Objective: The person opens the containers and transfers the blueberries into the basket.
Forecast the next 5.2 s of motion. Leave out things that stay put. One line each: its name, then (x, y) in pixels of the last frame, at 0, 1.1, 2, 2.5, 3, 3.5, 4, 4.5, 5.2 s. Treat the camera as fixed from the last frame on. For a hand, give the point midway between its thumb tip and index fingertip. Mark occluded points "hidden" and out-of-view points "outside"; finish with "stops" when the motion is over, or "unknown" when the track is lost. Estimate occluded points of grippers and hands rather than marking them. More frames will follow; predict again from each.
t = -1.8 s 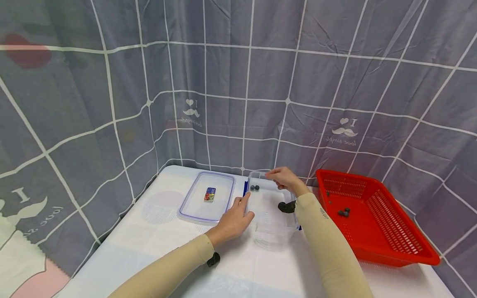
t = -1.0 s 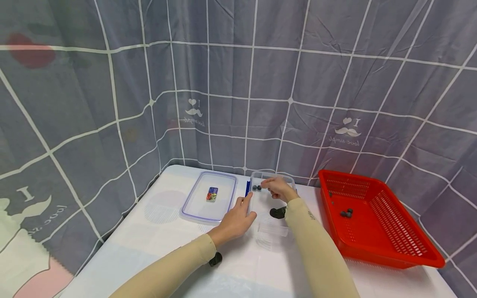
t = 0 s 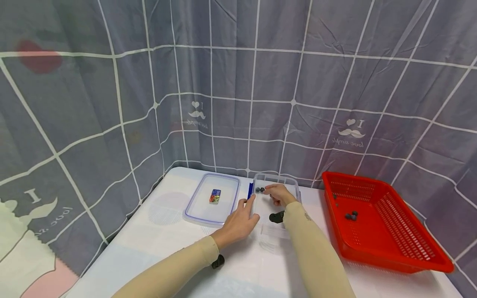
dark blueberry: (262, 190) (262, 192) (261, 191) (263, 184) (271, 180) (287, 177) (304, 177) (323, 180) (338, 194)
right hand: (262, 191) (260, 193) (260, 191) (262, 184) (269, 181) (285, 178) (304, 177) (322, 182) (342, 197)

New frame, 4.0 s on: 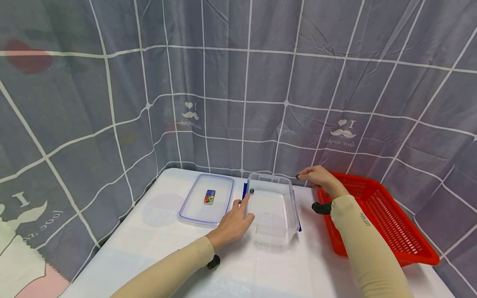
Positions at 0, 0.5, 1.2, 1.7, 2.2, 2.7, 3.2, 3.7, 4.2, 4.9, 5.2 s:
dark blueberry: (297, 176) (316, 180) (331, 193) (336, 197) hidden hidden hidden hidden hidden hidden hidden
right hand: (297, 177) (315, 181) (334, 195) (341, 199) (325, 190) (298, 177) (276, 178) (261, 180) (256, 183) (253, 188) (253, 189)

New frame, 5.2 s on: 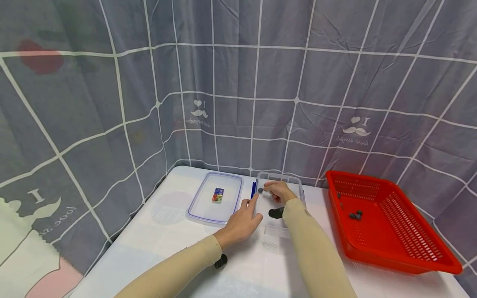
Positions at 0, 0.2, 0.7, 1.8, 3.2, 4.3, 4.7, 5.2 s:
dark blueberry: (260, 190) (260, 190) (260, 190) (261, 192) (275, 182) (318, 177) (336, 184) (349, 195)
right hand: (261, 188) (261, 190) (259, 190) (259, 193) (273, 182) (317, 179) (334, 184) (348, 197)

